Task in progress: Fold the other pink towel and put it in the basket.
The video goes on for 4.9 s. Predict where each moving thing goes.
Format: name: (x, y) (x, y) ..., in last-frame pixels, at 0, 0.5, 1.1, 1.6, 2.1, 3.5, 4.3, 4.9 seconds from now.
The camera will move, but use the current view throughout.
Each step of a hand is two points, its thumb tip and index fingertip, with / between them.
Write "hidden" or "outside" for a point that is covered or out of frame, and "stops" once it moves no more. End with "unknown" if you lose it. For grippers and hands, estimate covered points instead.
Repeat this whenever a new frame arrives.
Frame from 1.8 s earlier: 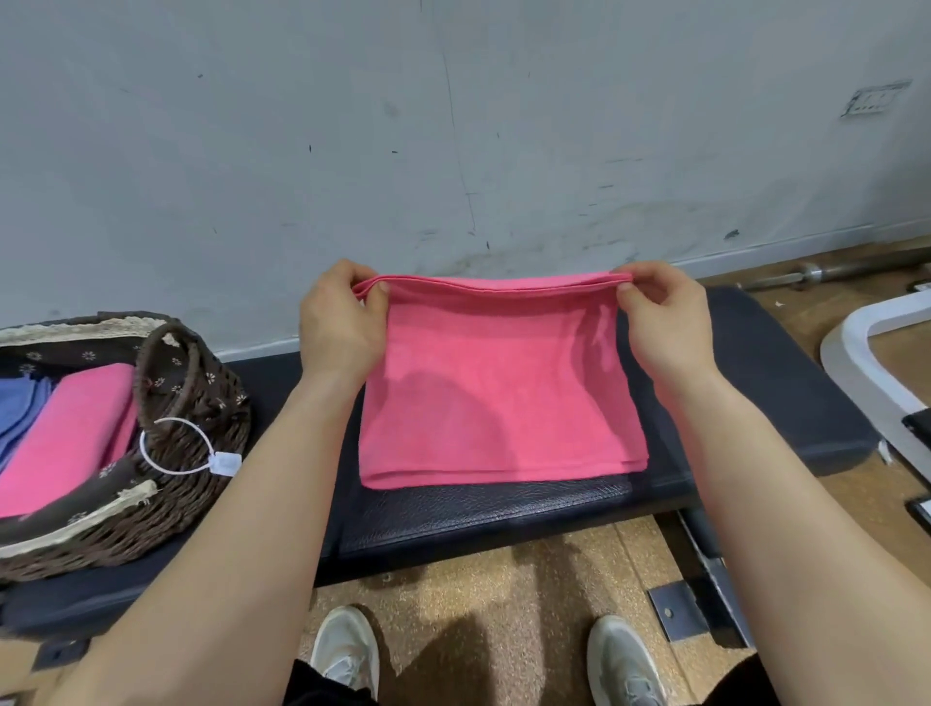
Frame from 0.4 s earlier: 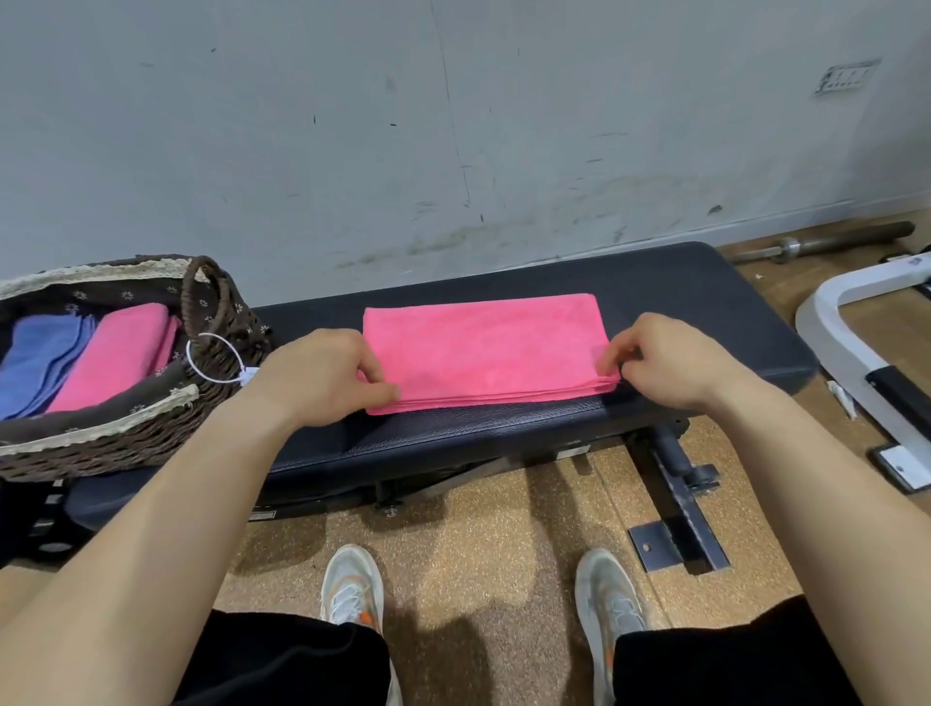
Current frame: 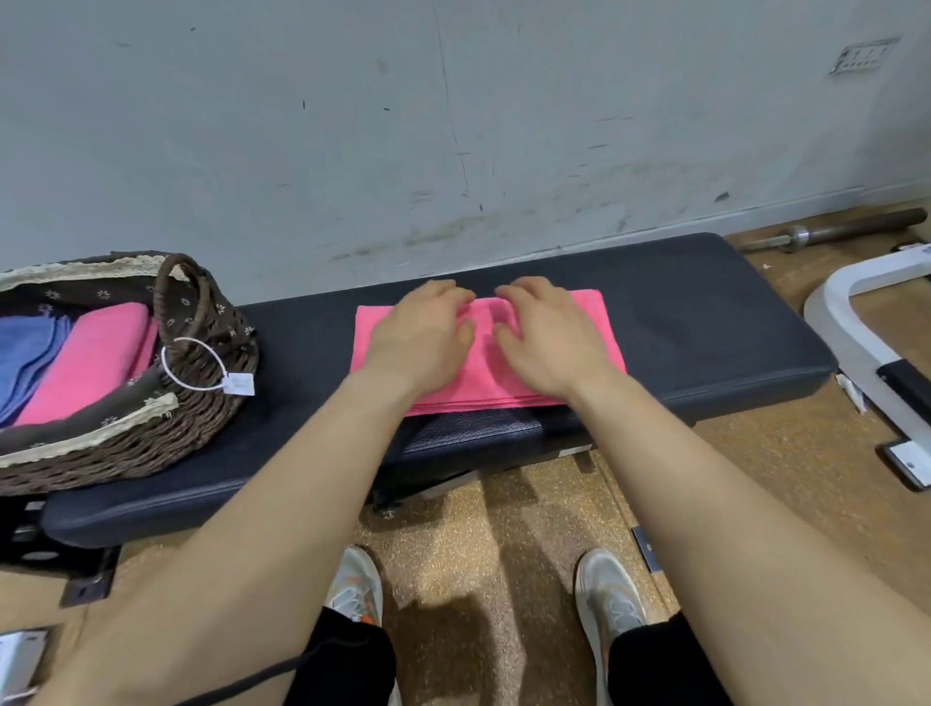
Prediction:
pink towel: (487, 354) (480, 369) (480, 369) (473, 383) (473, 384) (485, 389) stops
left hand: (469, 314)/(471, 289) (456, 337)/(431, 288) (433, 363)/(402, 320) (379, 382)/(350, 361) (379, 370)/(360, 386) (544, 344)/(525, 332) (470, 347)/(467, 312) (476, 358)/(452, 305)
right hand: (501, 323)/(499, 291) (513, 342)/(533, 292) (521, 360)/(538, 315) (489, 417)/(473, 377) (492, 421)/(473, 379) (550, 399)/(546, 361) (494, 380)/(514, 322) (490, 381)/(512, 323)

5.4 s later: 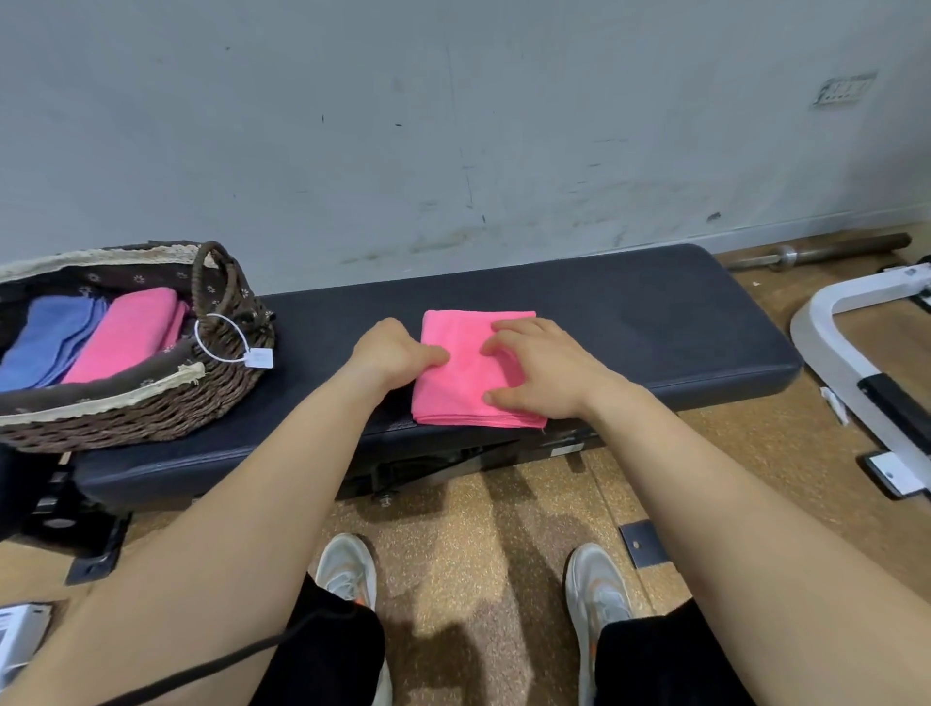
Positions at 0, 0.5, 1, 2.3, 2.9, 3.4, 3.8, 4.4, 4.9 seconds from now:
pink towel: (474, 368) (474, 366) (492, 368) (494, 343) (496, 337) (502, 347) (504, 359) (492, 360) (509, 363)
left hand: (446, 353)/(418, 367) (460, 321)/(470, 312) (462, 359)/(442, 353) (447, 320)/(448, 311) (442, 317)/(444, 309) (446, 351)/(452, 333) (440, 386)/(455, 371) (458, 333)/(458, 355) (496, 310)/(473, 316)
right hand: (483, 400)/(479, 349) (507, 332)/(514, 287) (515, 355)/(514, 335) (538, 327)/(536, 315) (542, 318)/(541, 306) (559, 331)/(542, 319) (533, 320)/(560, 348) (508, 350)/(545, 349) (508, 350)/(538, 347)

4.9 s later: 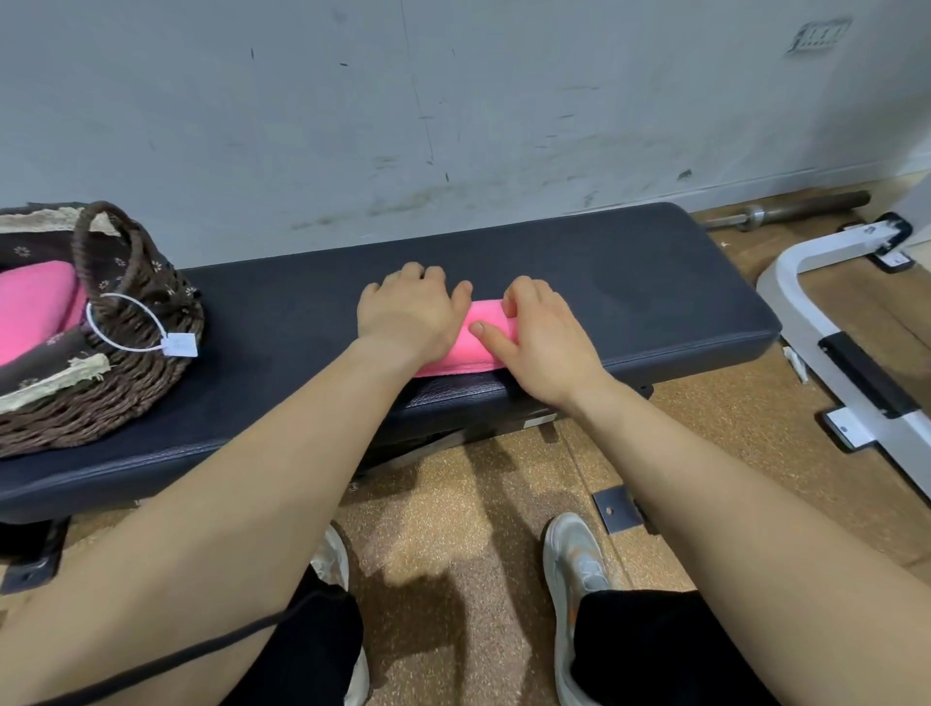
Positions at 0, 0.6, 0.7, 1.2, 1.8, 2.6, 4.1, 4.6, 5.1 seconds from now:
pink towel: (477, 338) (476, 343) (476, 343) (476, 343) (476, 343) (467, 343) (47, 300) (79, 302) (105, 321)
left hand: (461, 279)/(435, 287) (453, 288)/(440, 294) (453, 290)/(443, 288) (449, 290)/(444, 271) (473, 283)/(455, 272) (468, 317)/(456, 304) (5, 347)/outside (25, 357)/(4, 365) (6, 376)/(21, 308)
right hand: (475, 324)/(508, 320) (481, 284)/(481, 265) (479, 292)/(480, 274) (482, 292)/(477, 273) (507, 286)/(497, 269) (471, 289)/(472, 293) (40, 257)/outside (61, 275)/(17, 231) (11, 256)/(30, 274)

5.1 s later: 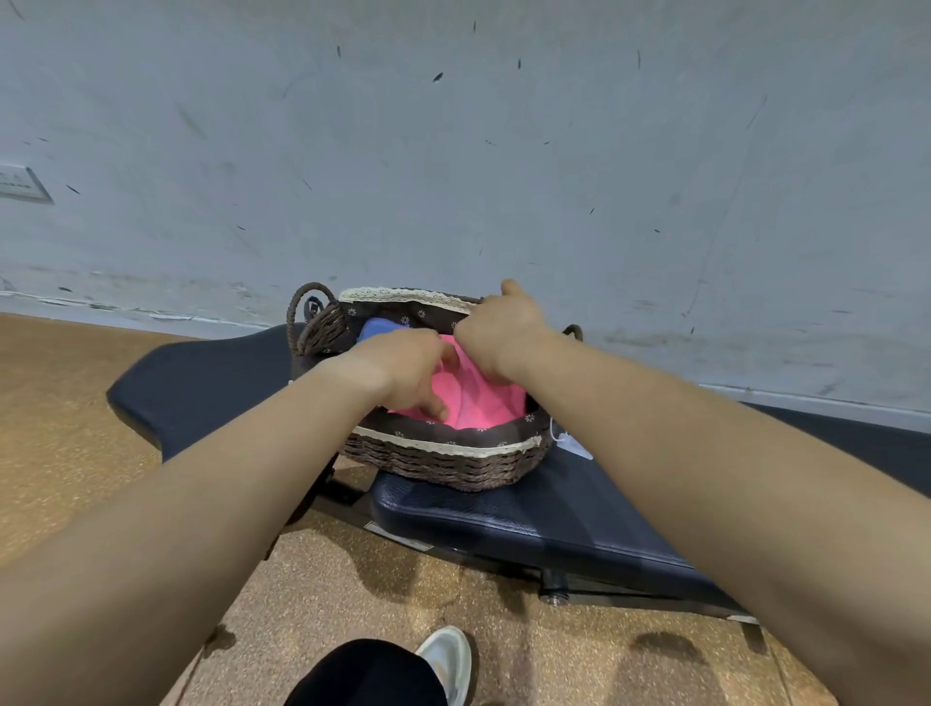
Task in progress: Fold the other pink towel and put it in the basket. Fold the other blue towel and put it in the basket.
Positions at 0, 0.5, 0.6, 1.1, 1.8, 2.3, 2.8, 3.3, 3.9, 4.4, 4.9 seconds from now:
left hand: (443, 418)/(453, 368) (420, 414)/(451, 342) (418, 416)/(447, 345) (436, 380)/(439, 321) (746, 464)/(727, 397) (837, 408)/(825, 364) (812, 365)/(774, 344) outside unknown
right hand: (482, 336)/(478, 349) (471, 424)/(503, 379) (478, 428)/(506, 385) (466, 358)/(496, 332) outside (924, 429)/(921, 395) (922, 376)/(912, 362) unknown

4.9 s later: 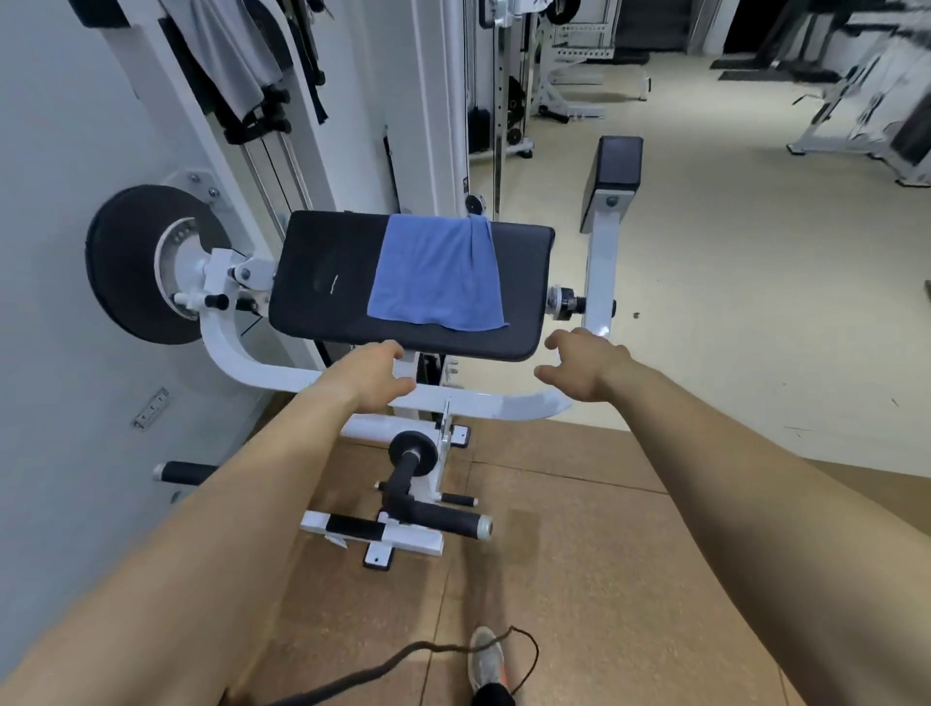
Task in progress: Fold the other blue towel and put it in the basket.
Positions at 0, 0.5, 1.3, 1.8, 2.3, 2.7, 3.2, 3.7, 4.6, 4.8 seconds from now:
blue towel: (438, 272) (438, 272) (444, 260) (440, 247) (425, 256) (397, 416) outside hidden hidden outside
left hand: (412, 382)/(399, 351) (429, 324)/(420, 299) (432, 296)/(431, 297) (414, 272)/(415, 285) (363, 295)/(345, 325) (325, 353)/(318, 350) outside unknown
right hand: (540, 367)/(551, 347) (489, 315)/(491, 300) (494, 309)/(486, 310) (481, 276)/(482, 280) (460, 293)/(476, 284) (339, 370)/(368, 361) outside/(114, 694) outside outside outside

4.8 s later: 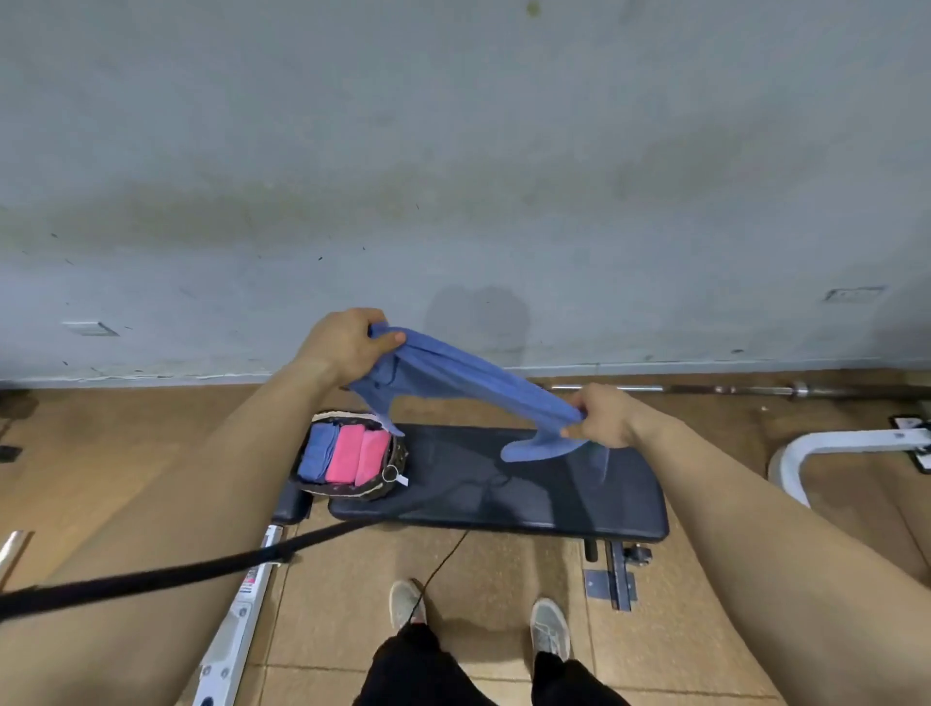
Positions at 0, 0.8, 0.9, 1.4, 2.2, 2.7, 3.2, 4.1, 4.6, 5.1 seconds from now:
blue towel: (473, 384) (466, 541) (471, 543) (521, 490) (511, 487) (511, 487) (517, 488) (584, 512) (544, 504) (544, 504)
left hand: (398, 332)/(377, 346) (357, 494)/(365, 485) (382, 493)/(377, 486) (447, 448)/(463, 444) (477, 484)/(465, 456) (485, 496)/(480, 465) (579, 506)/(605, 511) (652, 439)/(650, 434) (603, 491)/(604, 462) (483, 495)/(481, 471)
right hand: (565, 434)/(583, 433) (526, 516)/(539, 535) (555, 522)/(554, 535) (567, 444)/(568, 450) (508, 479)/(522, 460) (529, 505)/(544, 487) (593, 534)/(588, 518) (679, 529)/(673, 530) (610, 509)/(629, 491) (514, 501)/(521, 482)

